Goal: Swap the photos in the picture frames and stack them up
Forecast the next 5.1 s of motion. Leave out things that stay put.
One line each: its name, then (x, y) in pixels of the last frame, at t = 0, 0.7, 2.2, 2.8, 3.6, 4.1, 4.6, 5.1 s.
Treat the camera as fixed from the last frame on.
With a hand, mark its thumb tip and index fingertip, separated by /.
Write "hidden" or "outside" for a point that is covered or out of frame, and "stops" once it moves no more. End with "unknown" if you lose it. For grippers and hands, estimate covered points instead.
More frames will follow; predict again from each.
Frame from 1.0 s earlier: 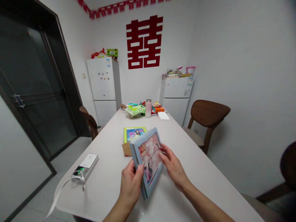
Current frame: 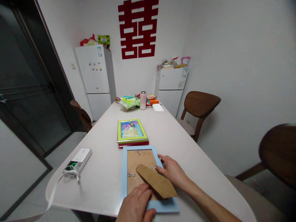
light blue picture frame: (145, 176) (145, 176) (143, 175) (141, 171) (140, 164) (144, 159) (144, 165) (150, 163)
brown backing board with stand: (144, 174) (144, 174) (141, 172) (141, 172) (139, 163) (122, 162) (113, 166) (104, 170)
left hand: (151, 210)/(153, 193) (146, 204)/(151, 192) (135, 197)/(128, 173) (136, 190)/(127, 168) (135, 181)/(127, 161) (114, 162)/(114, 155) unknown
right hand: (159, 166)/(157, 156) (156, 162)/(154, 160) (139, 189)/(134, 182) (138, 154)/(137, 153) (147, 171)/(143, 161) (137, 164)/(133, 157) (157, 160)/(156, 150) (161, 155)/(161, 143)

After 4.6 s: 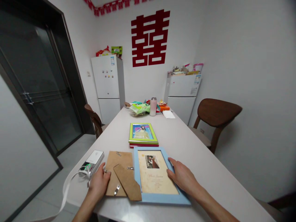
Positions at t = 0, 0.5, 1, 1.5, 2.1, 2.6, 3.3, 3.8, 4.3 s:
light blue picture frame: (156, 173) (164, 171) (163, 171) (162, 174) stops
brown backing board with stand: (127, 170) (118, 173) stops
pink portrait photo with cream paper back: (156, 171) (163, 171) (140, 163) (136, 169) (133, 168) (149, 167) (160, 170) (160, 172) (159, 173)
right hand: (170, 169)/(169, 159) (176, 164)/(175, 152) (177, 164)/(175, 153) (176, 166)/(174, 158) (144, 167)/(140, 159) (160, 162)/(156, 154) (167, 158)/(164, 150) (162, 163)/(159, 158) (124, 196)/(120, 178)

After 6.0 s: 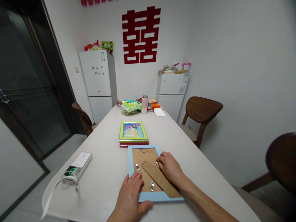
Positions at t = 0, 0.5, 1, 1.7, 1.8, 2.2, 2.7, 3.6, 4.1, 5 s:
light blue picture frame: (150, 171) (150, 171) (149, 171) (147, 171) (148, 171) (147, 171) (147, 171) (148, 172) (149, 171) (177, 169)
brown backing board with stand: (149, 170) (149, 170) (149, 170) (149, 170) (149, 170) (149, 170) (149, 170) (149, 170) (149, 170) (172, 165)
left hand: (151, 204)/(145, 185) (150, 205)/(145, 187) (150, 205)/(145, 186) (149, 206)/(145, 186) (148, 206)/(145, 187) (148, 206)/(145, 189) (148, 207)/(145, 187) (148, 207)/(144, 183) (147, 205)/(145, 189) (175, 197)/(169, 191)
right hand: (160, 161)/(157, 162) (162, 164)/(156, 160) (158, 162)/(156, 166) (139, 175)/(138, 173) (139, 176)/(137, 173) (137, 169)/(136, 172) (143, 151)/(143, 153) (143, 149)/(143, 151) (156, 193)/(149, 194) (177, 173)/(167, 168)

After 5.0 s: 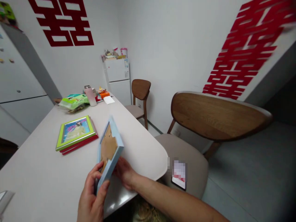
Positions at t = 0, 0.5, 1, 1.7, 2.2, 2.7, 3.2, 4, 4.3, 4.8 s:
light blue picture frame: (110, 153) (122, 132) stops
lime green picture frame: (76, 132) (76, 132) (76, 132) (76, 134) (74, 149) (98, 174) (89, 181) stops
brown backing board with stand: hidden hidden hidden hidden hidden (79, 178) (71, 186) (67, 190) stops
blue photo of woman in gown with cream paper back: (76, 131) (76, 131) (76, 131) (76, 133) (77, 148) hidden hidden hidden hidden hidden
left hand: (106, 180)/(104, 177) (110, 148)/(104, 140) (116, 145)/(112, 140) (77, 150)/(81, 148) (63, 165)/(63, 161) (106, 204)/(109, 188) (89, 202)/(90, 185) (66, 201)/(63, 183) (65, 202)/(62, 184) (65, 203)/(62, 184)
right hand: (111, 156)/(106, 155) (133, 130)/(133, 122) (131, 126)/(131, 125) (85, 142)/(84, 142) (87, 145)/(92, 131) (105, 158)/(101, 153) (103, 167)/(102, 161) (99, 163)/(97, 165) (67, 193)/(72, 192) (81, 195)/(70, 199)

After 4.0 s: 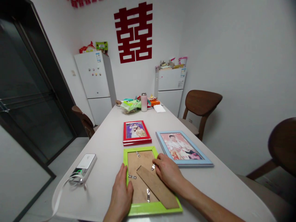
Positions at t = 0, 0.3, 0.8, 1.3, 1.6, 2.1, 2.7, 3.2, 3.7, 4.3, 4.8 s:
lime green picture frame: (147, 178) (146, 178) (147, 178) (146, 177) (146, 178) (151, 178) (151, 178) (151, 175) (156, 177) (153, 174) (153, 174)
brown backing board with stand: (147, 176) (147, 176) (147, 176) (147, 176) (147, 176) (147, 176) (147, 176) (148, 174) (139, 172) (110, 178) (95, 180)
left hand: (128, 182)/(126, 166) (128, 182)/(126, 166) (128, 183)/(126, 166) (128, 183)/(126, 167) (129, 184)/(127, 166) (133, 183)/(130, 165) (133, 182)/(130, 165) (134, 180)/(131, 163) (131, 165)/(132, 162) (103, 171)/(105, 171) (140, 183)/(135, 165)
right hand: (157, 166)/(153, 166) (132, 177)/(134, 178) (145, 186)/(136, 183) (151, 200)/(144, 203) (147, 199)/(145, 201) (143, 153)/(142, 155) (142, 155)/(138, 155) (157, 183)/(150, 171) (147, 175)/(142, 167) (169, 171)/(165, 159) (167, 165)/(165, 151)

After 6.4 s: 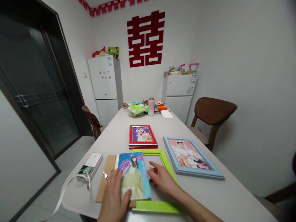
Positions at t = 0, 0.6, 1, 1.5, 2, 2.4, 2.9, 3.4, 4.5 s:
brown backing board with stand: (110, 174) (110, 174) (110, 174) (110, 174) (110, 174) (109, 177) (139, 164) (155, 176) (154, 175)
blue photo of woman in gown with cream paper back: (133, 175) (133, 163) (156, 175) (154, 174) (153, 175) (153, 177) (153, 177) hidden hidden
left hand: (127, 190)/(124, 172) (130, 174)/(132, 166) (138, 181)/(131, 167) (144, 198)/(142, 179) (109, 201)/(108, 181) (105, 202)/(105, 184) (131, 187)/(128, 168) (144, 196)/(144, 181) (152, 202)/(149, 190)
right hand: (149, 170)/(148, 161) (147, 162)/(145, 160) (162, 164)/(157, 154) (159, 160)/(155, 156) (140, 175)/(138, 166) (122, 191)/(117, 172) (158, 183)/(148, 166) (172, 197)/(159, 181) (166, 169)/(164, 173)

